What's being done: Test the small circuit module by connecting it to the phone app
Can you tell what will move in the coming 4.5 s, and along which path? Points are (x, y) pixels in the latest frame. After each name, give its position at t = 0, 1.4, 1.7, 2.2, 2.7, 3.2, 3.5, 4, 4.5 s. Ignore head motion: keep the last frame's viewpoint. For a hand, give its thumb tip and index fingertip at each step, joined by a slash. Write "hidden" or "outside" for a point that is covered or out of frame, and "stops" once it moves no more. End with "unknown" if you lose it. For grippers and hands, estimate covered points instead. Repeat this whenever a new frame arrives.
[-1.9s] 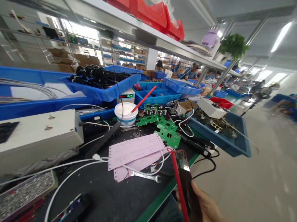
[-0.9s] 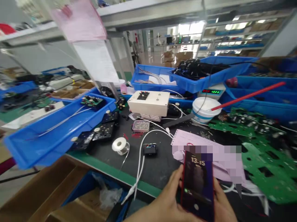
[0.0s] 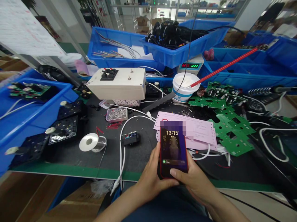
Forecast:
smartphone in red case: (174, 151) (173, 159) (173, 161) (173, 162) (176, 164) (175, 164) (175, 163) (174, 162) (173, 160)
left hand: (178, 183)/(158, 142) (175, 198)/(155, 150) (175, 200)/(156, 153) (176, 202)/(155, 154) (177, 205)/(158, 159) (176, 205)/(157, 156) (177, 203)/(158, 153) (177, 202)/(156, 153) (176, 200)/(155, 153)
right hand: (171, 170)/(172, 146) (178, 179)/(172, 151) (180, 175)/(177, 152) (185, 166)/(178, 153) (185, 156)/(178, 146) (188, 158)/(180, 149) (188, 159)/(181, 147) (187, 162)/(181, 146) (173, 175)/(182, 144)

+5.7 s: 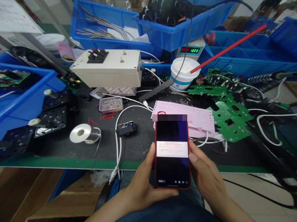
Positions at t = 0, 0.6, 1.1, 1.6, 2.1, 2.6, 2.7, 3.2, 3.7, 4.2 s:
left hand: (177, 196)/(155, 143) (176, 193)/(155, 144) (175, 190)/(153, 145) (174, 189)/(153, 143) (173, 192)/(153, 144) (171, 189)/(151, 144) (171, 190)/(151, 144) (169, 193)/(151, 146) (168, 190)/(152, 148) (169, 188)/(152, 147)
right hand: (189, 155)/(184, 138) (178, 161)/(178, 137) (179, 156)/(179, 137) (179, 157)/(177, 137) (185, 148)/(182, 132) (176, 155)/(180, 132) (177, 155)/(180, 132) (180, 152)/(182, 130) (177, 152)/(181, 129) (173, 155)/(180, 129)

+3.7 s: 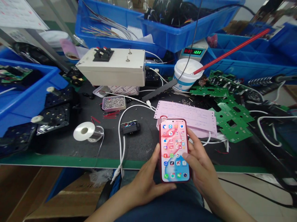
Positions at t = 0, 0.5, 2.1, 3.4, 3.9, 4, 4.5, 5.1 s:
smartphone in red case: (174, 150) (174, 149) hidden (190, 139) (187, 140) (185, 141) (179, 141) (179, 139)
small black circuit module with white cable: (130, 128) (130, 128) (126, 131) (128, 132) (129, 133) (129, 133) (128, 133) (126, 133)
left hand: (172, 188)/(157, 147) (174, 186)/(157, 146) (119, 138)/(119, 129) (130, 136)/(126, 126) (131, 137)/(126, 123) (131, 137)/(126, 123) (127, 137)/(124, 123) (127, 138)/(124, 124)

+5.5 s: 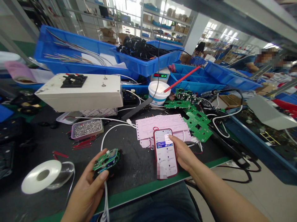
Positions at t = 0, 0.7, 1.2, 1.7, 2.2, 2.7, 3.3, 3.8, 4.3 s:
smartphone in red case: (165, 154) (163, 152) (160, 152) stops
right hand: (169, 135)/(163, 137) (168, 156)/(167, 134) (159, 166)/(169, 136) (165, 156)/(170, 134) (164, 151)/(168, 133) (164, 155)/(169, 133) (165, 152)/(169, 134) stops

